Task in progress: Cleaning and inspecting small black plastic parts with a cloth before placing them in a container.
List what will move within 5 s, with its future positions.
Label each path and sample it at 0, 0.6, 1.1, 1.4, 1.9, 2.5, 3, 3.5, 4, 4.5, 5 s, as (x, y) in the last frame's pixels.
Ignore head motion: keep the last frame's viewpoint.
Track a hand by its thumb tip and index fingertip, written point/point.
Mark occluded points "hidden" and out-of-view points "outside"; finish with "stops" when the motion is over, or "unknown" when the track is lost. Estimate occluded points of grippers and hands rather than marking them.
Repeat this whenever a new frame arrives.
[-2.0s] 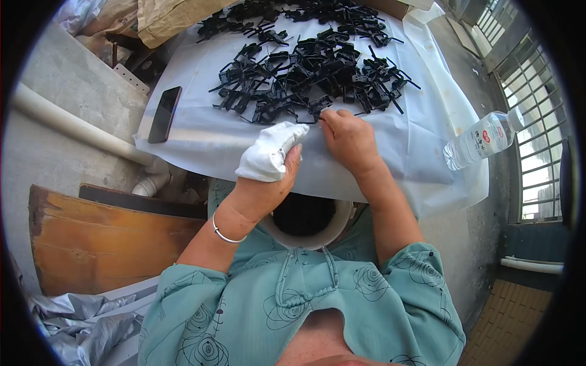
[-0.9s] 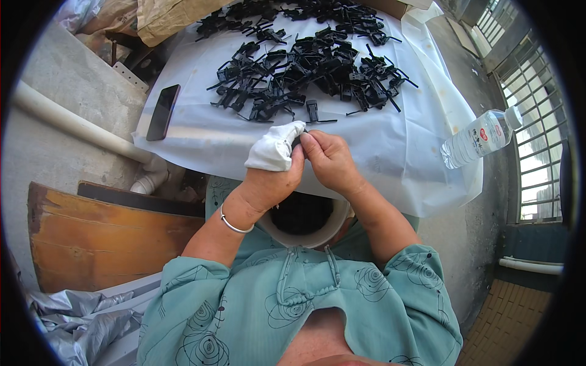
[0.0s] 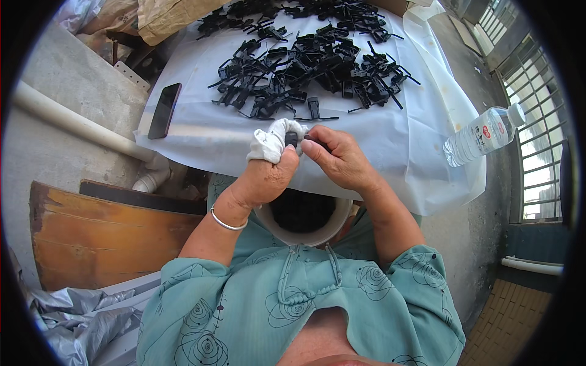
small black plastic clip: (291, 139) (294, 154) hidden hidden hidden hidden hidden hidden hidden hidden hidden
small black plastic clip: (314, 108) (314, 108) (300, 131) (299, 131) (326, 181) (298, 139) (294, 141) (278, 137) (293, 149) (298, 149) hidden
left hand: (291, 147)/(301, 133) (294, 158)/(298, 142) (280, 134)/(287, 133) (279, 139)/(285, 128) (312, 216)/(321, 211) (298, 143)/(298, 132) (297, 152)/(293, 133) (290, 147)/(282, 127) (296, 156)/(305, 139) (300, 160)/(303, 142) (292, 121)/(299, 111)
right hand: (302, 144)/(309, 148) (304, 150)/(309, 156) (328, 126)/(330, 119) (323, 126)/(322, 117) (320, 191)/(324, 190) (294, 160)/(298, 152) (303, 145)/(310, 153) (302, 145)/(305, 150) (302, 152)/(309, 152) (304, 151)/(309, 160) (331, 122)/(335, 117)

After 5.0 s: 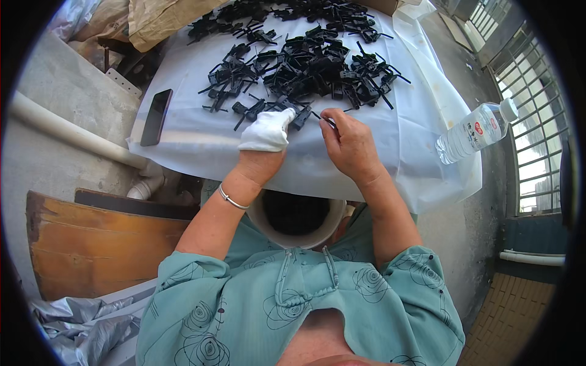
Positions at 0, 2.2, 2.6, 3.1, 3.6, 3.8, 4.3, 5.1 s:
small black plastic clip: (301, 118) (288, 137) (296, 149) (298, 182) hidden hidden hidden hidden
small black plastic clip: hidden hidden hidden (311, 141) (302, 144) (301, 156) (287, 154) (285, 152)
left hand: (282, 124)/(289, 114) (292, 143)/(294, 121) (298, 159)/(304, 143) (297, 174)/(290, 151) (300, 150)/(302, 143) (302, 159)/(304, 145) (291, 159)/(289, 142) (288, 161)/(296, 144)
right hand: (322, 123)/(325, 118) (308, 153)/(307, 140) (302, 151)/(309, 156) (319, 145)/(325, 138) (297, 165)/(304, 161) (305, 145)/(312, 151) (292, 149)/(296, 162) (296, 150)/(303, 152)

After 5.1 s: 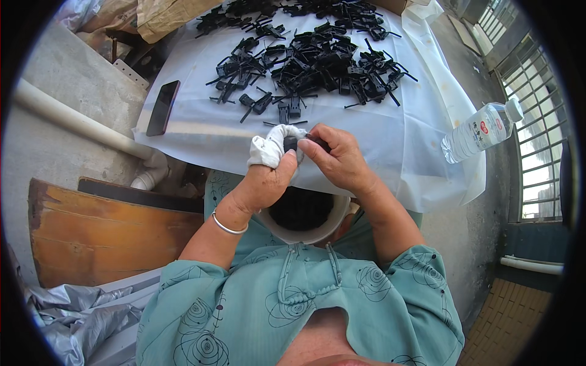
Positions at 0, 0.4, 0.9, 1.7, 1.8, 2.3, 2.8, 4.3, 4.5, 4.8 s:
small black plastic clip: (283, 113) (283, 113) (276, 121) (291, 138) (290, 140) (278, 132) (287, 140) hidden hidden hidden
small black plastic clip: (295, 108) (295, 108) (295, 108) (295, 108) (295, 108) (295, 108) (295, 108) (291, 131) (302, 130) (304, 132)
left hand: (293, 153)/(301, 137) (289, 155)/(293, 140) (264, 144)/(273, 142) (291, 150)/(291, 133) (291, 148)/(291, 131) (282, 138)/(286, 121) (289, 146)/(295, 132) (290, 129)/(286, 112) (297, 137)/(295, 122) (302, 145)/(304, 127)
right hand: (301, 142)/(309, 146) (292, 146)/(297, 154) (297, 139)/(298, 133) (294, 141)/(300, 151) (291, 140)/(294, 152) (301, 148)/(302, 142) (295, 145)/(298, 153) (313, 138)/(316, 129) (301, 150)/(308, 147) (299, 142)/(311, 140)

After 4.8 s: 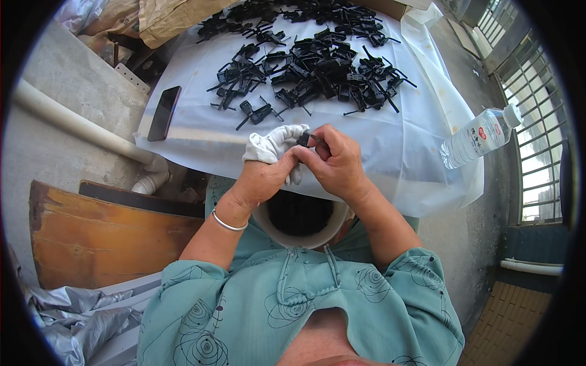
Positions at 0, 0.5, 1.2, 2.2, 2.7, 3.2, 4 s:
small black plastic clip: (304, 140) (293, 145) (283, 150) (287, 176) hidden hidden hidden
small black plastic clip: (286, 98) (286, 98) (286, 98) (286, 98) (294, 119) (306, 148) (286, 136)
left hand: (302, 152)/(304, 134) (294, 152)/(294, 134) (283, 152)/(289, 134) (296, 178)/(299, 154) (298, 129)/(294, 113) (306, 146)/(310, 129) (294, 141)/(287, 120)
right hand: (299, 149)/(311, 148) (297, 147)/(301, 157) (298, 155)/(297, 145) (303, 123)/(312, 127) (331, 136)/(335, 139) (311, 133)/(316, 143) (308, 140)/(307, 148)

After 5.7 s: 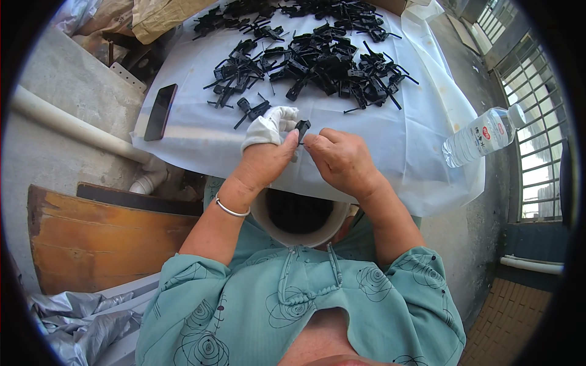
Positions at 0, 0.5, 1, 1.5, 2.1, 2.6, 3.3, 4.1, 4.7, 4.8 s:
small black plastic clip: (301, 130) (299, 138) (294, 145) (286, 137) (293, 144) hidden hidden hidden hidden hidden
small black plastic clip: hidden hidden hidden hidden hidden hidden (333, 114) (304, 143) (295, 152) (295, 155)
left hand: (300, 131)/(294, 116) (301, 149)/(304, 131) (296, 153)/(298, 133) (293, 147)/(291, 126) (296, 154)/(305, 138) (301, 180)/(309, 162) (295, 131)/(300, 125) (306, 154)/(305, 137) (298, 161)/(299, 141) (295, 161)/(297, 141)
right hand: (314, 147)/(313, 144) (308, 136)/(312, 145) (298, 144)/(298, 157) (312, 160)/(313, 153) (306, 148)/(311, 152) (386, 93)/(392, 88) (344, 132)/(344, 125) (316, 141)/(322, 150) (299, 154)/(300, 167) (297, 154)/(298, 166)

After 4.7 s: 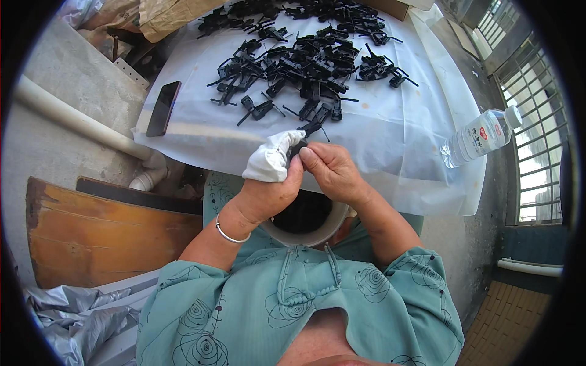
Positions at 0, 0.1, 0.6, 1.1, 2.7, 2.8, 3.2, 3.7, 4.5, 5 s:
small black plastic clip: (297, 149) (296, 152) (283, 139) (292, 149) hidden hidden hidden hidden hidden hidden
small black plastic clip: (310, 128) (310, 128) (310, 128) (310, 128) (301, 150) (300, 151) (283, 139) (296, 149) hidden hidden
small black plastic clip: hidden hidden hidden hidden (319, 115) (319, 115) (319, 115) (319, 115) (311, 121) (307, 127)
left hand: (299, 158)/(300, 139) (296, 159)/(298, 139) (290, 144)/(293, 125) (295, 158)/(302, 143) (300, 157)/(300, 142) (299, 157)/(299, 142) (285, 145)/(285, 129) (298, 158)/(306, 143) (294, 135)/(289, 118) (303, 134)/(305, 116)
right hand: (300, 152)/(301, 164) (298, 152)/(299, 164) (312, 156)/(314, 150) (304, 158)/(310, 164) (302, 151)/(307, 163) (301, 151)/(305, 163) (308, 157)/(311, 158) (307, 152)/(312, 150) (314, 134)/(318, 133) (313, 126)/(319, 124)

